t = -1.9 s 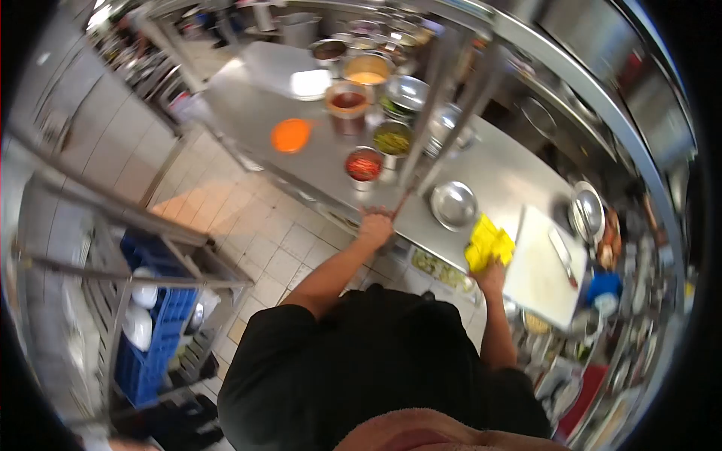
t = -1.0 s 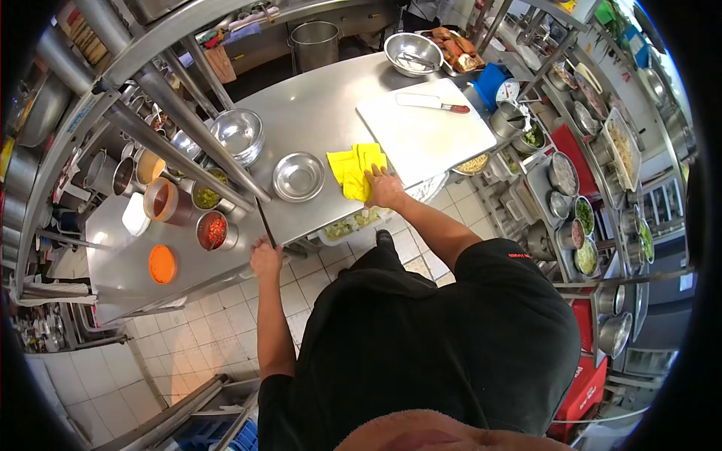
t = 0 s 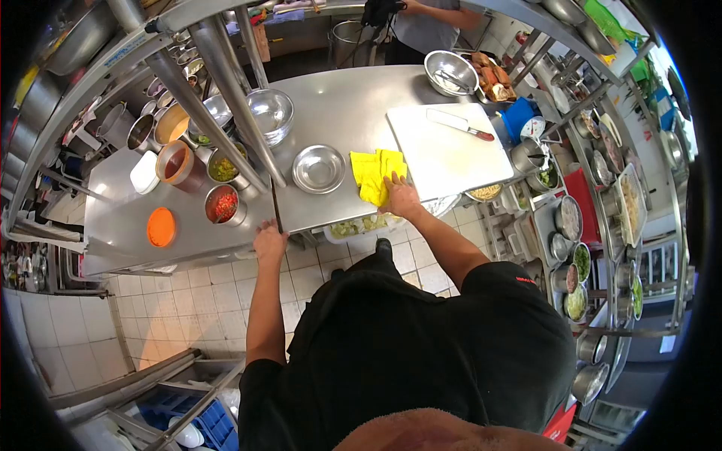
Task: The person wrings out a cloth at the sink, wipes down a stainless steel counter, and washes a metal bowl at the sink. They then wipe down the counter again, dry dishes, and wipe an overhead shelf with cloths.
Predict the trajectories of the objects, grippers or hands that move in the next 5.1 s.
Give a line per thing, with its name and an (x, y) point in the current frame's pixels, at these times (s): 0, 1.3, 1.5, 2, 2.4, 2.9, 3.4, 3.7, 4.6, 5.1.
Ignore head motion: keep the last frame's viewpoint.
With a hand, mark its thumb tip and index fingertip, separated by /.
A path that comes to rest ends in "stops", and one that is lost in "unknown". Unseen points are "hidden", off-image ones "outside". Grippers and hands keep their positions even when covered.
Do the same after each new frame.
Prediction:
yellow cloth: (378, 175) (377, 174) (377, 174) (377, 174) (376, 174) (373, 175) (373, 174) (373, 173) (358, 183) (356, 184)
left hand: (286, 234)/(273, 220) (287, 235)/(272, 221) (287, 234)/(273, 221) (287, 235)/(275, 222) (286, 235)/(275, 227) (284, 235)/(272, 225) (288, 267)/(277, 261) (275, 325)/(275, 325) (142, 184)/(147, 193) (145, 189)/(148, 195)
right hand: (382, 212)/(388, 176) (380, 214)/(387, 176) (380, 214)/(386, 176) (381, 213)/(387, 176) (380, 213)/(386, 177) (380, 214)/(384, 177) (379, 211)/(385, 177) (375, 207)/(385, 177) (348, 213)/(362, 189) (343, 209)/(351, 195)

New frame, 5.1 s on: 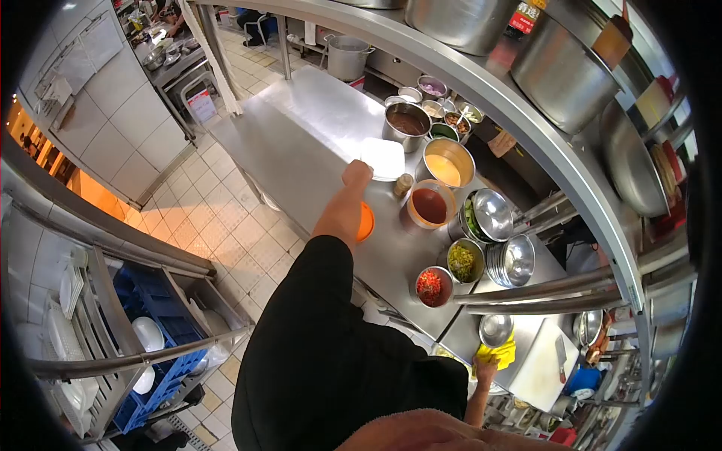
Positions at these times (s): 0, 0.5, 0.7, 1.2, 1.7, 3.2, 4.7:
white square dish: (382, 159) (362, 142) (326, 148) (321, 160) (321, 160) (328, 154) hidden
yellow cloth: (498, 352) (496, 353) (496, 354) (497, 352) (497, 352) (497, 352) (509, 362)
left hand: (366, 168)/(362, 175) (342, 151)/(343, 151) (314, 158)/(313, 156) (368, 171)/(358, 169) (362, 158)/(361, 161) (335, 155)/(315, 148) unknown

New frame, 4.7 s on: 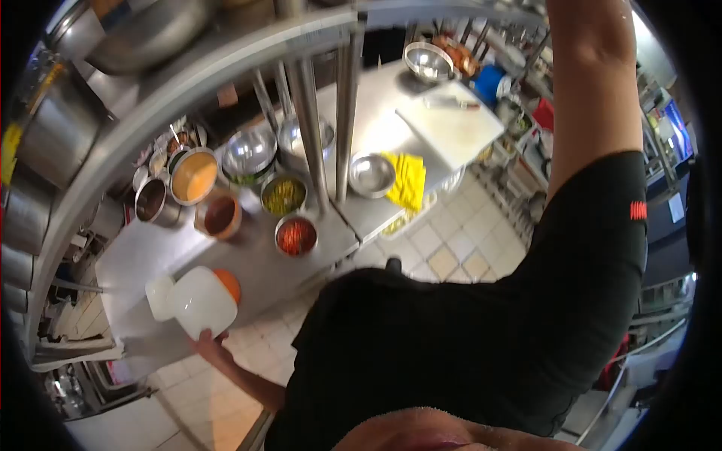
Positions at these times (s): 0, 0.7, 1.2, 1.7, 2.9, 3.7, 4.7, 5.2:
white square dish: hidden (389, 185) (456, 150) (439, 146) (439, 151) (433, 171) (399, 151) (416, 121)
purple cloth: hidden (479, 165) (466, 157) (472, 134) (467, 153) (442, 165) (459, 191) (479, 166)

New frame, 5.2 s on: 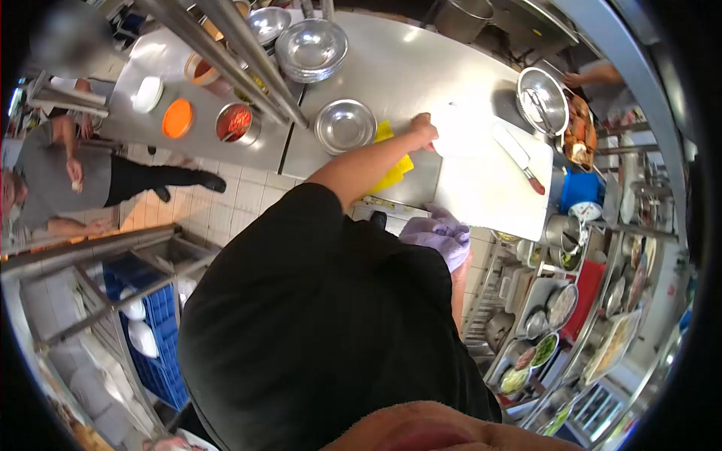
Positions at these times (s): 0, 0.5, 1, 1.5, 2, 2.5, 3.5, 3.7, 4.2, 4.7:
purple cloth: (437, 238) (445, 226) (421, 196) (394, 186) (180, 245) hidden hidden hidden hidden hidden
yellow cloth: (389, 160) (389, 160) (373, 165) (373, 156) stops
shallow steel bowl: (345, 126) (344, 128) (337, 107) stops
left hand: (436, 136)/(435, 125) (354, 160)/(351, 151) (365, 151)/(357, 135) (400, 173)/(411, 161) (128, 237)/(147, 160) unknown
right hand: (463, 227)/(440, 211) (463, 208)/(446, 213) (457, 191)/(440, 181) (419, 199)/(405, 175) (454, 176)/(441, 170) (425, 196)/(422, 195) (440, 225)/(437, 223) (441, 216)/(440, 213) (414, 232)/(411, 230) (425, 231)/(422, 229)

